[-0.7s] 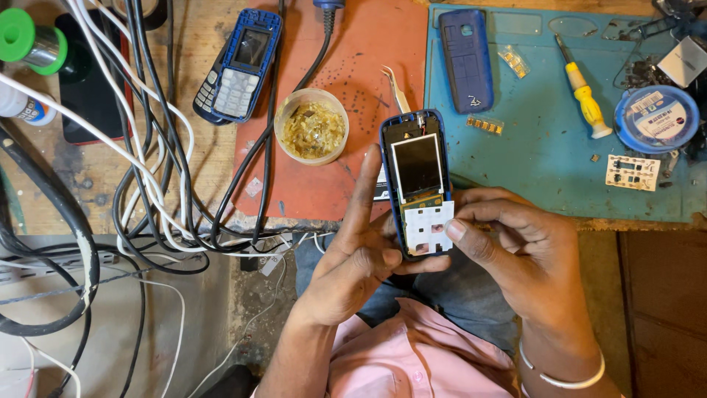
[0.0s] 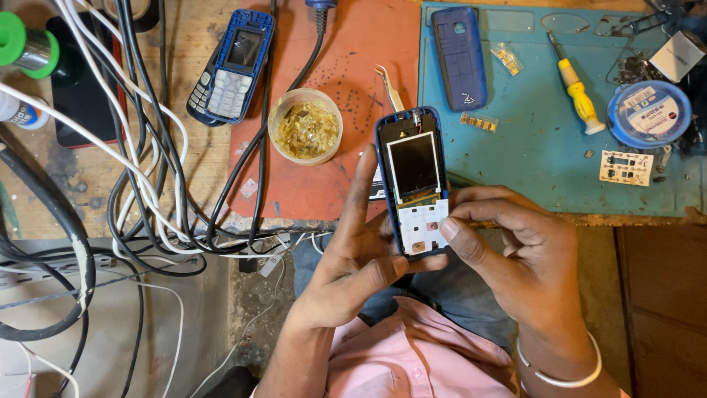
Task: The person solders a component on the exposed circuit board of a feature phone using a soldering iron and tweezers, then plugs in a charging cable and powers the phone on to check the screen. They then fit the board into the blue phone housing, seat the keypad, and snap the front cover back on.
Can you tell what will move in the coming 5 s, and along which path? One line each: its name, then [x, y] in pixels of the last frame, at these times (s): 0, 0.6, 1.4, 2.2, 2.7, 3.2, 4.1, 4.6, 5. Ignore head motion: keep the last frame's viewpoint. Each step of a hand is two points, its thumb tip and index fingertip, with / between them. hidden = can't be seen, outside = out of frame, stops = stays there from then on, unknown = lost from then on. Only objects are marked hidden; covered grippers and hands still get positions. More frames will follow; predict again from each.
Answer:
open blue phone body with screen and circuit board: [414, 182] [415, 183] [416, 182] [416, 182] [418, 181] [416, 181] [418, 188] [411, 190] [378, 213]
left hand: [393, 269]/[367, 154] [414, 250]/[365, 154] [417, 250]/[368, 156] [418, 247]/[368, 156] [419, 244]/[371, 153] [417, 244]/[370, 155] [398, 237]/[397, 171] [412, 230]/[396, 174] [386, 239]/[384, 191]
right hand: [450, 233]/[450, 216] [443, 231]/[451, 216] [436, 226]/[454, 213] [436, 222]/[453, 211] [435, 220]/[455, 209] [437, 221]/[460, 213] [441, 221]/[440, 192] [435, 224]/[433, 196] [428, 223]/[428, 198]

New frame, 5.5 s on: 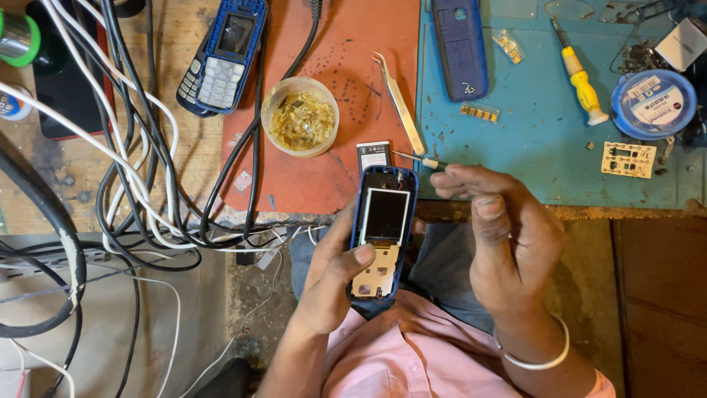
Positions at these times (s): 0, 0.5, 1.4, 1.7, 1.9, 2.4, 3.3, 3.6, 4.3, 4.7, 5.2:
open blue phone body with screen and circuit board: [382, 234] [412, 258] [323, 241] [253, 245] [254, 246] [275, 234] [395, 258] [448, 268] [449, 263] [435, 256] [450, 289]
blue front cover with keypad: [231, 53] [231, 53] [231, 53] [231, 53] [223, 58] [295, 36] [620, 206] [633, 275] [458, 128] [442, 148] [409, 152]
left hand: [373, 248]/[392, 195] [389, 253]/[421, 214] [280, 248]/[333, 201] [209, 261]/[257, 213] [207, 266]/[250, 214] [241, 261]/[266, 202] [419, 332]/[471, 243] [420, 267]/[457, 208] [421, 255]/[434, 198] [413, 254]/[425, 194] [418, 261]/[438, 204]
right hand: [482, 192]/[458, 172] [400, 184]/[431, 116] [433, 89]/[449, 76] [227, 52]/[250, 7] [208, 66]/[224, 20] outside/[330, 5] [662, 213]/[625, 202] [653, 251]/[616, 222] [469, 157]/[494, 134] [456, 168]/[479, 148] [442, 177]/[463, 152]

